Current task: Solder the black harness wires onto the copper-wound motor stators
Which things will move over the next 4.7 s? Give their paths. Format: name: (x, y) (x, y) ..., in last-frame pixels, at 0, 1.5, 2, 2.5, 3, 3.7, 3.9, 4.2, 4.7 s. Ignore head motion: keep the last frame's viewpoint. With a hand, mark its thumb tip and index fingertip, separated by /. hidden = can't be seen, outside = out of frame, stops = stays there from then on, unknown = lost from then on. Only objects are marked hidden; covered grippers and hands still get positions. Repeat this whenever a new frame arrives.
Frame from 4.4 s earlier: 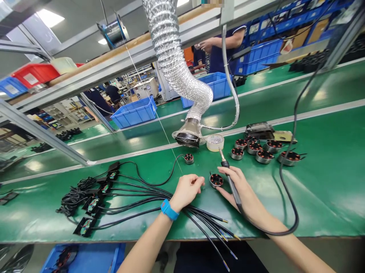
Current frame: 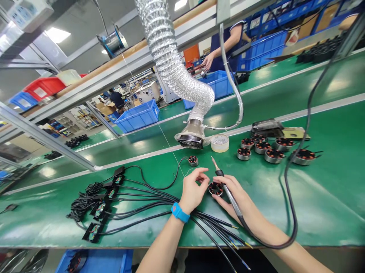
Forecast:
soldering iron: (227, 190) (230, 186) (230, 186) (232, 186) (225, 182) (225, 173) (224, 173) (222, 172) (214, 176)
copper-wound motor stator: (216, 189) (219, 183) (220, 183) (220, 183) (214, 181) (213, 185) stops
black harness cable: hidden hidden hidden (167, 205) (156, 199) (155, 193) (157, 192) (156, 194) (153, 193)
left hand: (209, 180)/(210, 172) (198, 189)/(204, 186) (172, 199)/(172, 199) (223, 225)/(221, 223) (204, 183)/(205, 182) (203, 177)/(208, 178) (204, 179)/(208, 182) (203, 178)/(203, 178) (194, 173)/(195, 178)
right hand: (217, 192)/(214, 179) (220, 187)/(219, 174) (216, 185)/(218, 173) (220, 185)/(219, 173) (212, 185)/(213, 170) (208, 172)/(211, 163) (208, 174)/(212, 164) (206, 172)/(211, 165) (196, 174)/(205, 166)

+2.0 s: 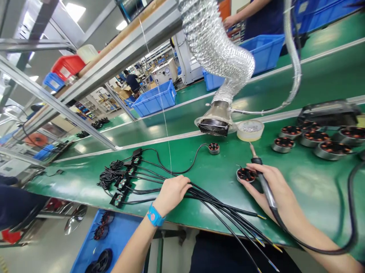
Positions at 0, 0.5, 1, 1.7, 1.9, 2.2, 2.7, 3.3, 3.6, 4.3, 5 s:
soldering iron: (263, 180) (266, 181) (257, 175) (260, 166) (259, 166) (257, 165) (246, 168) (240, 174) (253, 173) (266, 174) (290, 174)
copper-wound motor stator: (247, 175) (247, 176) (239, 173) (238, 176) stops
black harness cable: hidden (185, 190) (175, 183) (174, 177) (176, 177) (174, 178) (172, 177) (170, 180) (166, 175) (170, 173) (172, 174)
left hand: (190, 185)/(190, 185) (248, 219)/(245, 216) (229, 174)/(230, 173) (230, 168)/(235, 169) (230, 169)/(234, 173) (229, 168)/(229, 168) (218, 162)/(219, 168) (227, 166)/(227, 167) (230, 170)/(231, 174) (229, 165)/(226, 170) (228, 165)/(226, 168)
right hand: (244, 177)/(248, 165) (248, 178)/(250, 165) (239, 176)/(243, 161) (237, 163)/(242, 153) (236, 164)/(243, 155) (235, 163)/(242, 155) (223, 163)/(234, 156) (221, 170)/(224, 160) (233, 166)/(234, 158) (246, 165)/(246, 156) (260, 164)/(251, 168)

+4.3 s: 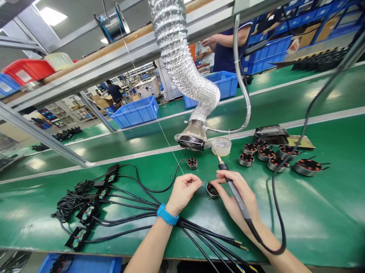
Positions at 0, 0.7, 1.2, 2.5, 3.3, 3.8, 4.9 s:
soldering iron: (233, 189) (251, 188) (253, 188) (253, 189) (238, 188) (218, 186) (265, 201)
right hand: (217, 181)/(217, 172) (228, 180)/(222, 183) (231, 178)/(224, 182) (231, 179)/(226, 181) (219, 179)/(214, 175) (214, 184)/(204, 175) (239, 187)/(232, 188)

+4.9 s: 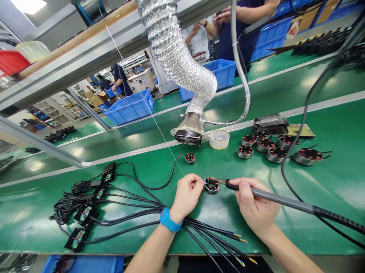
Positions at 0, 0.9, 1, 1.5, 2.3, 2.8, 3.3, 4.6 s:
soldering iron: (265, 195) (259, 197) (259, 196) (260, 197) (218, 188) (220, 189) (220, 190) (249, 201)
right hand: (238, 182)/(231, 182) (232, 184)/(224, 187) (233, 184)/(225, 187) (234, 183)/(226, 187) (212, 182)/(201, 174) (214, 185)/(206, 177) (213, 186)/(207, 178) (231, 188)/(228, 181)

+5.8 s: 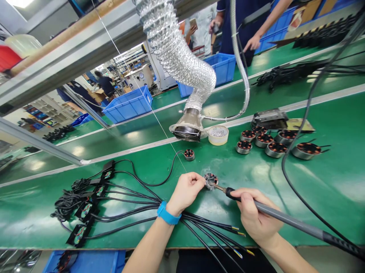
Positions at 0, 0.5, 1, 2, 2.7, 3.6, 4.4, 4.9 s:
soldering iron: (262, 207) (265, 204) (228, 186) stops
copper-wound motor stator: (210, 181) (210, 181) (211, 181) (220, 182) (217, 181) stops
black harness cable: (148, 190) (149, 190) (148, 190) (152, 192) (173, 204) (173, 203) (173, 204) (171, 199)
left hand: (206, 180)/(206, 186) (206, 180)/(205, 186) (206, 180)/(206, 184) (208, 171)/(211, 170) (217, 179)/(202, 180) (219, 177)/(204, 182) (223, 179)/(201, 180) (109, 213)/(85, 213)
right hand: (242, 192)/(232, 194) (245, 189)/(235, 188) (213, 185)/(214, 165) (219, 187)/(218, 170) (217, 184)/(217, 169) stops

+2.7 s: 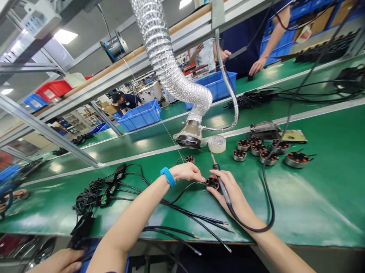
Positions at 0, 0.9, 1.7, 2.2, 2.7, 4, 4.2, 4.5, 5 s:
soldering iron: (222, 185) (222, 186) (221, 185) (221, 186) (221, 185) (214, 182) stops
left hand: (210, 181)/(199, 182) (212, 178)/(200, 184) (215, 181)/(198, 182) (122, 201)/(104, 199) (207, 182)/(201, 184) (205, 183)/(199, 183) (208, 185)/(201, 185) (209, 186)/(200, 186) (202, 185)/(200, 183)
right hand: (211, 186)/(211, 172) (210, 184)/(210, 171) (210, 184)/(209, 172) (210, 184)/(209, 172) (210, 185)/(209, 172) (209, 181)/(202, 171) stops

